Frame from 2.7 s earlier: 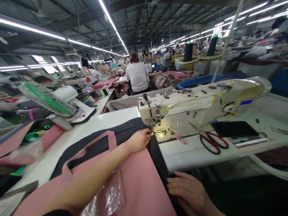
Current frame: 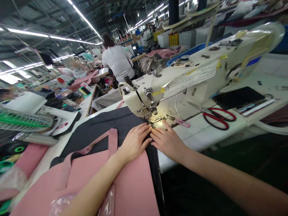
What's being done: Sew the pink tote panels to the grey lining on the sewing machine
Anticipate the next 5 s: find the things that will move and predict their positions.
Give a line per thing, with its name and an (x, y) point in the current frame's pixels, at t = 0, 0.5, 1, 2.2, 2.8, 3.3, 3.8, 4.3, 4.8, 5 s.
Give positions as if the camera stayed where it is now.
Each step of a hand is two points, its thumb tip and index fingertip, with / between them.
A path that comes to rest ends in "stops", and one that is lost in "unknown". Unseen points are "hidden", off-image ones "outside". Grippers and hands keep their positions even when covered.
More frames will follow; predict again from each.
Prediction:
pink tote panel with dark grey lining: (97, 165) (93, 170) (89, 177) (97, 177) (102, 169) (96, 181) (100, 210) (105, 215) (110, 213) (111, 214)
left hand: (151, 140)/(153, 129) (151, 137)/(152, 129) (152, 136)/(152, 129) (150, 134)/(151, 131) (146, 130)/(149, 123) (145, 128)/(148, 125) (158, 189)/(159, 184) (186, 196)/(171, 185) (180, 185)/(177, 182) (179, 186)/(177, 181)
right hand: (151, 142)/(150, 136) (152, 142)/(151, 136) (154, 141)/(152, 135) (156, 138)/(151, 134) (154, 132)/(149, 129) (158, 141)/(153, 138) (178, 196)/(177, 193) (185, 192)/(182, 198) (186, 196)/(177, 197) (185, 197)/(176, 196)

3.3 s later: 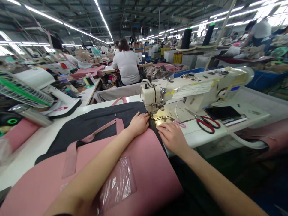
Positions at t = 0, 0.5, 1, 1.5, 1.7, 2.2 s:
pink tote panel with dark grey lining: (101, 157) (111, 172) (117, 175) (120, 175) (121, 175) (123, 178)
left hand: (149, 122)/(151, 121) (158, 164)/(159, 163) (178, 176)/(166, 169) (173, 170)/(170, 168) (172, 171)/(171, 167) (171, 169)/(172, 171)
right hand: (160, 132)/(156, 129) (171, 177)/(169, 178) (178, 172)/(174, 179) (178, 176)/(170, 178) (177, 177)/(170, 177) (178, 175)/(169, 172)

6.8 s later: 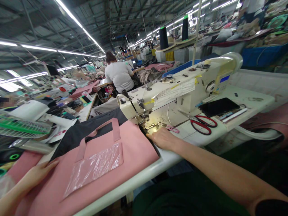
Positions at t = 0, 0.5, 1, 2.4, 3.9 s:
pink tote panel with dark grey lining: (92, 156) (93, 151) (96, 154) outside outside
right hand: (150, 137)/(150, 138) (148, 135)/(147, 135) (136, 143)/(138, 144) outside outside

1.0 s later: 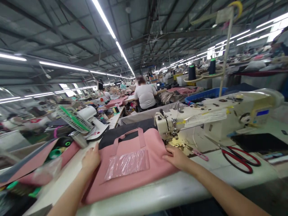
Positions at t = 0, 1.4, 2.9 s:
pink tote panel with dark grey lining: (128, 156) outside outside
right hand: (163, 157)/(166, 158) outside outside

